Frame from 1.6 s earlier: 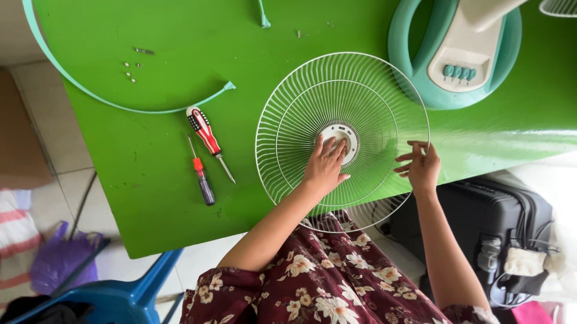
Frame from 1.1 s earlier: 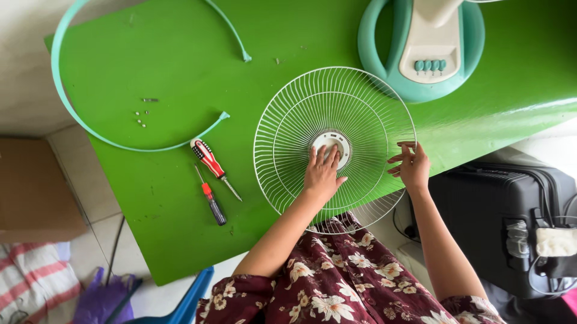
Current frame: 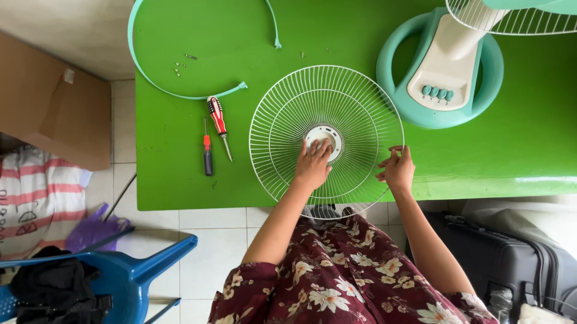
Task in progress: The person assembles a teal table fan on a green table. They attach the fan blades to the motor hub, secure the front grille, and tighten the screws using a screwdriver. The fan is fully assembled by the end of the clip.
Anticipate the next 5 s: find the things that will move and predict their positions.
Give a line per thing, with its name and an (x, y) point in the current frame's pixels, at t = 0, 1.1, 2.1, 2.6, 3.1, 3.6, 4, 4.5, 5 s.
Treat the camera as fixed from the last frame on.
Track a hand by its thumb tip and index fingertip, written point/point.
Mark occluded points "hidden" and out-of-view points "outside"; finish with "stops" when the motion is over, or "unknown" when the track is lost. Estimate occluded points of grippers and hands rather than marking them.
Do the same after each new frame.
white wire fan grille: (325, 143) (322, 140) (324, 148) (310, 163) stops
left hand: (330, 167)/(329, 146) (305, 132)/(316, 113) (273, 98)/(274, 89) (272, 147)/(262, 123) (261, 225)/(251, 199) (155, 288)/(146, 264) (74, 285)/(70, 263) (47, 225)/(54, 208) (21, 173)/(38, 163)
right hand: (392, 151)/(391, 149) (314, 167)/(325, 142) (315, 166)/(345, 139) (322, 177)/(332, 154) (278, 213)/(279, 192) (158, 269)/(155, 259) (105, 249)/(105, 239) (74, 211)/(76, 202) (73, 181)/(79, 176)

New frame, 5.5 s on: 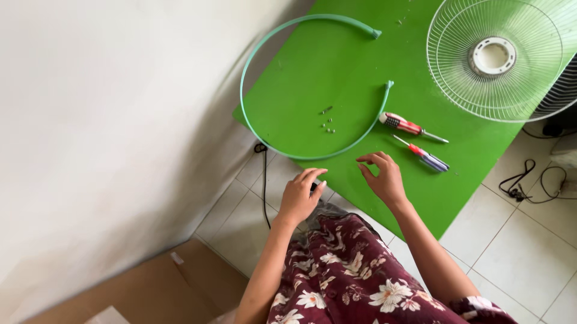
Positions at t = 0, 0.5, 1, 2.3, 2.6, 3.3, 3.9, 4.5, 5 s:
small metal screw: hidden hidden hidden (557, 311) outside outside outside outside outside
left hand: (324, 184)/(324, 171) (328, 121)/(332, 112) (336, 122)/(335, 122) (560, 306)/(546, 298) outside outside outside outside outside
right hand: (360, 168)/(360, 160) (349, 122)/(348, 116) (343, 130)/(345, 126) (564, 320)/(574, 320) outside outside outside outside outside

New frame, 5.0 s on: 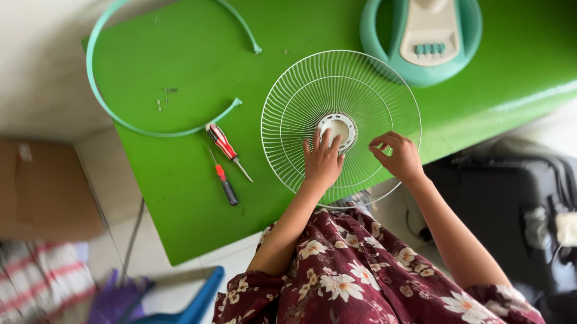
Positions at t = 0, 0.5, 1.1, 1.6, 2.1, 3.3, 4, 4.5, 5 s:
small metal screw: (370, 147) (342, 114) (328, 111) (326, 105) (324, 104) hidden hidden hidden hidden
left hand: (342, 155)/(339, 136) (340, 130)/(323, 104) (330, 120)/(314, 97) (327, 113)/(310, 92) (330, 111)/(310, 92) (329, 110)/(307, 98) (319, 182)/(299, 174) (263, 248)/(244, 240) (207, 235)/(190, 224)
right hand: (371, 149)/(372, 144) (344, 114)/(341, 110) (330, 111)/(330, 108) (327, 105)/(330, 100) (325, 101)/(326, 100) (339, 99)/(331, 90) (318, 160)/(311, 156) (253, 216)/(249, 211) (209, 196)/(207, 190)

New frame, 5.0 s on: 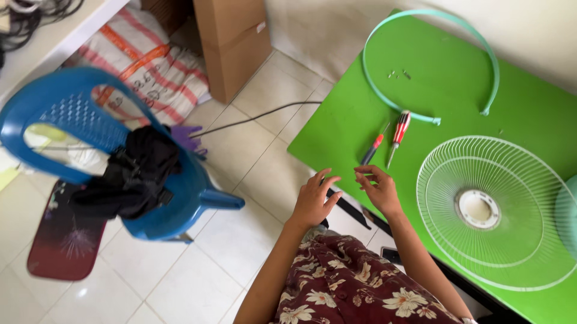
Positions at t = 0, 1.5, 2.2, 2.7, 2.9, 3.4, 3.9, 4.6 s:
small screwdriver with red and dark blue handle: (375, 146) (353, 141) (413, 225) (490, 293) (534, 293) outside (575, 224) (571, 217)
left hand: (340, 195)/(337, 178) (335, 150)/(355, 138) (401, 224)/(427, 217) (464, 280)/(504, 281) (499, 267)/(530, 260) (509, 221)/(518, 208) (515, 215)/(517, 210) (517, 214)/(515, 211)
right hand: (358, 175)/(357, 171) (343, 159)/(352, 159) (402, 238)/(416, 236) (486, 303)/(497, 303) (533, 309)/(550, 306) outside outside outside

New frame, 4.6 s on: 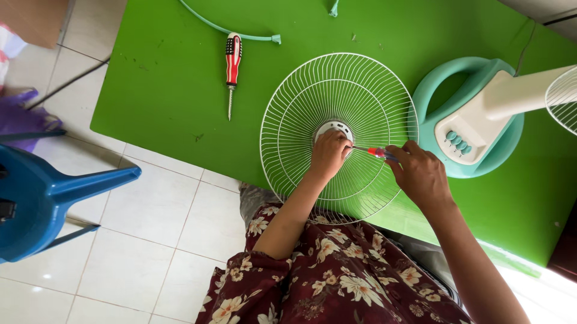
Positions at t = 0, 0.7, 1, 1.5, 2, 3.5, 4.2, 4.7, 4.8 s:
small screwdriver with red and dark blue handle: (380, 153) (375, 146) (376, 144) (369, 147) (356, 143) hidden hidden hidden hidden
white wire fan grille: (336, 139) (336, 139) (336, 139) (336, 139) (336, 139) (333, 137) (330, 131) (326, 126) (326, 127)
left hand: (351, 149)/(349, 146) (355, 146)/(355, 142) (354, 149)/(356, 138) (350, 150)/(354, 135) (341, 148)/(345, 133) (336, 152)/(347, 120) (333, 146)/(341, 115) (327, 142)/(338, 112) (327, 141)/(338, 113)
right hand: (387, 160)/(389, 149) (377, 160)/(390, 137) (377, 146)/(390, 140) (381, 145)/(381, 142) (366, 142)/(366, 139) (358, 152)/(365, 152) (354, 147)/(360, 131) (351, 133)/(355, 134) (345, 136)/(349, 134)

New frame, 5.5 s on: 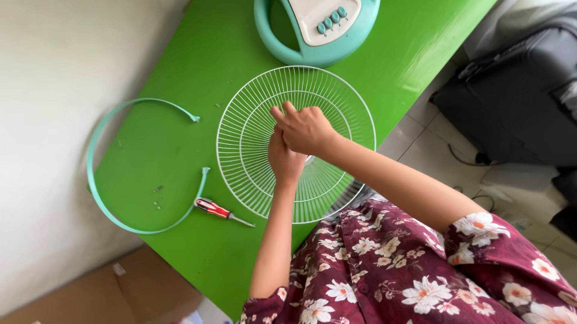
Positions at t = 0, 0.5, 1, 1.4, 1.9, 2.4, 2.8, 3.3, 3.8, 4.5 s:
small screwdriver with red and dark blue handle: hidden (294, 131) (281, 136) (275, 143) (280, 147) (277, 149) hidden hidden hidden hidden
white wire fan grille: (296, 146) (296, 146) (283, 149) (284, 150) (284, 152) (282, 155) (276, 155) (278, 159) (285, 161) (285, 160)
left hand: (310, 137)/(289, 121) (306, 130)/(300, 126) (277, 140)/(266, 140) (274, 150)/(256, 148) (265, 152)/(265, 156) (273, 155)/(269, 157) (286, 144)/(283, 149) (277, 149)/(277, 147) (270, 143)/(268, 144) (281, 136)/(282, 139)
right hand: (287, 133)/(283, 111) (351, 106)/(368, 89) (343, 112)/(335, 109) (340, 110)/(334, 107) (339, 108)/(331, 106) (335, 107)/(328, 106) (332, 108)/(327, 106) (333, 109)/(327, 107) (336, 107)/(330, 105) (338, 106)/(331, 103)

